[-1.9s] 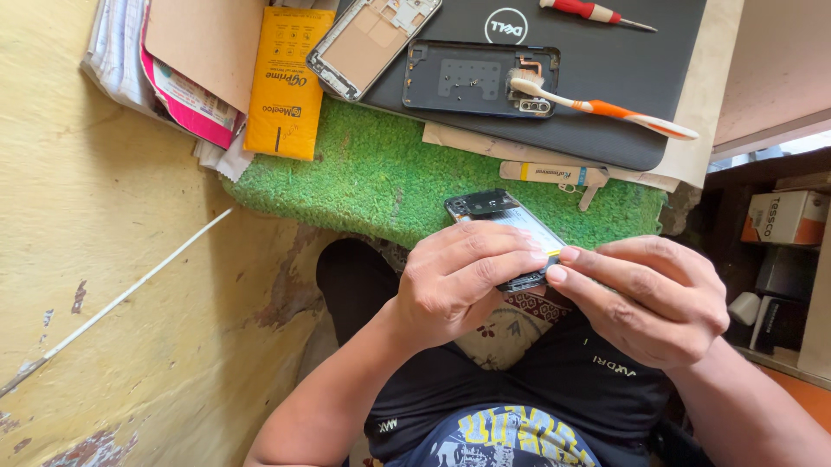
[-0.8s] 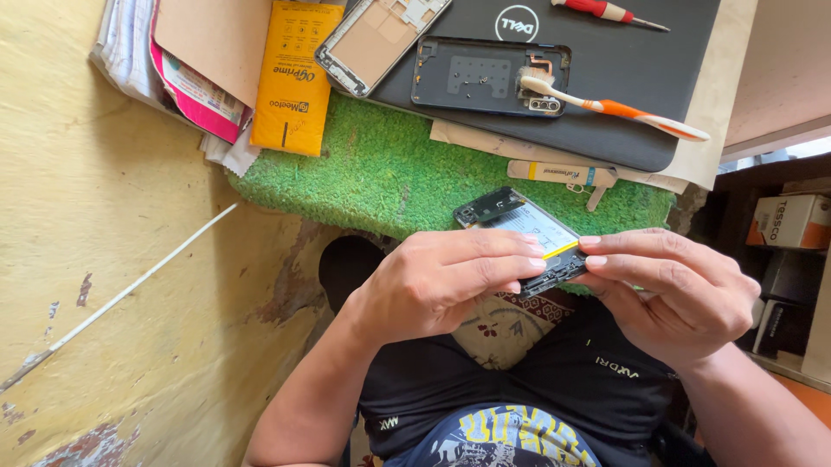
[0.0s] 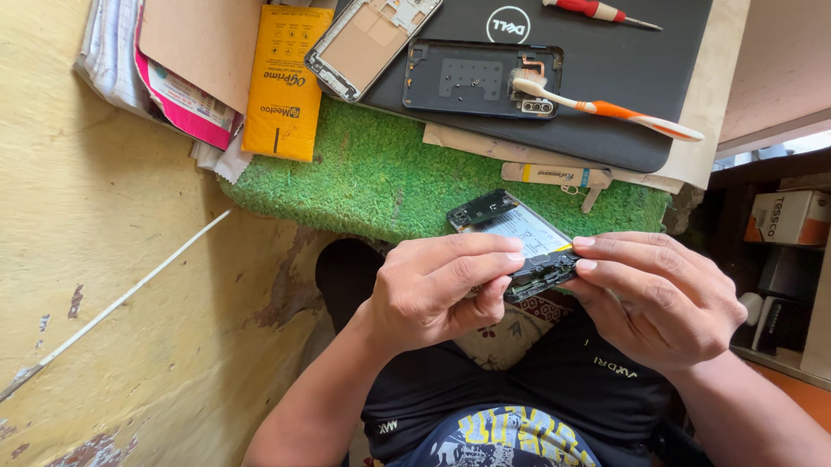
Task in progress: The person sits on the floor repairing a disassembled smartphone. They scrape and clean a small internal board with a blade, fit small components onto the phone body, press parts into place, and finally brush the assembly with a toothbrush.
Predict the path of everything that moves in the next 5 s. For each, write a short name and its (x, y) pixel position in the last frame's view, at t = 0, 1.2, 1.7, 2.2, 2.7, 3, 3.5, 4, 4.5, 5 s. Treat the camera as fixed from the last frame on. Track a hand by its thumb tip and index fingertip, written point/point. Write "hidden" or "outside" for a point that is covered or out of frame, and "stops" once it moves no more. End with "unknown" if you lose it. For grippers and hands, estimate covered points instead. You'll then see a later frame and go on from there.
small black plastic phone cover piece: (544, 267) (544, 261) (545, 258) (547, 260) (547, 260) (546, 258) (548, 249) (551, 243) stops
left hand: (502, 270)/(509, 256) (500, 295)/(516, 279) (509, 292)/(511, 274) (512, 301)/(508, 281) (506, 294)/(505, 276) (504, 289)/(504, 274) (501, 276)/(504, 263) (503, 265)/(507, 254) (502, 263)/(507, 253) (503, 270)/(510, 257)
right hand: (564, 267)/(590, 250) (562, 268)/(587, 254) (567, 266)/(590, 252) (565, 272)/(587, 259) (565, 271)/(587, 257) (565, 272)/(589, 258) (561, 267)/(584, 245) (564, 264)/(581, 254) (570, 255)/(557, 254) (572, 258)/(564, 257)

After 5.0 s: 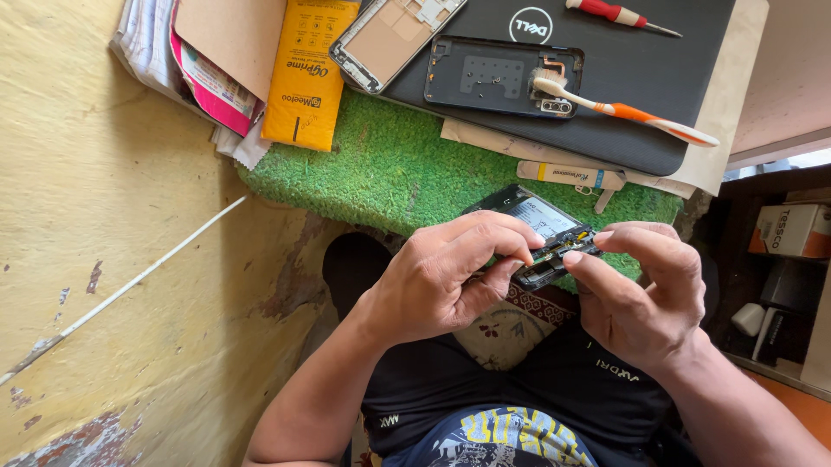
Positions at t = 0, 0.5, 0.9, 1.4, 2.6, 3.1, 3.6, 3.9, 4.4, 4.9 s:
small black plastic phone cover piece: (564, 241) (569, 243) (570, 242) (564, 242) (540, 250) (545, 255) (541, 254) (538, 251) (534, 256) (533, 258)
left hand: (515, 267)/(523, 254) (524, 292)/(533, 274) (534, 302)/(533, 274) (532, 279)/(528, 258) (516, 274)/(511, 256) (520, 272)/(522, 263) (521, 268)/(526, 262) (513, 255)/(517, 239) (515, 259)/(521, 238) (511, 255)/(516, 242)
right hand: (581, 259)/(575, 257) (573, 257)/(591, 253) (583, 262)/(581, 256) (584, 264)/(573, 255) (574, 281)/(565, 254) (582, 270)/(575, 256) (570, 261)/(564, 243) (572, 252)/(568, 233) (571, 262)/(561, 251) (574, 263)/(561, 249)

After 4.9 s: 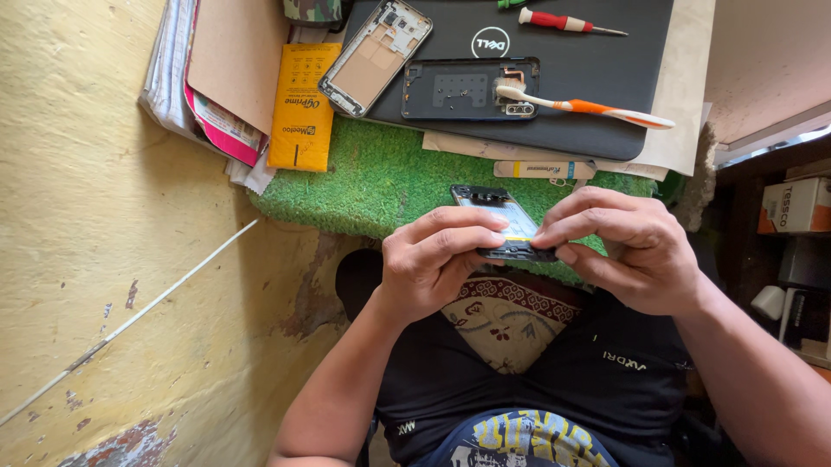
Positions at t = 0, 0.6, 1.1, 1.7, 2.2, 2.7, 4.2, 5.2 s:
opened smartphone body: (504, 223) (501, 225) (503, 229) (498, 223) (497, 212) (481, 201) (501, 206) (491, 211)
orange and white toothbrush: (584, 108) (584, 108) (584, 108) (584, 108) (632, 130) (626, 176) (595, 214) (643, 175)
left hand: (496, 250)/(496, 236) (488, 242)/(493, 235) (528, 269)/(533, 229) (520, 238)/(524, 209) (520, 211)/(522, 182) (505, 205)/(506, 174) (524, 221)/(526, 182) (526, 226)/(535, 194)
right hand: (561, 253)/(544, 241) (541, 253)/(546, 235) (542, 246)/(546, 227) (607, 127)/(622, 88) (651, 145)/(640, 134) (655, 198)/(620, 161) (642, 184)/(592, 189) (696, 154)/(641, 151)

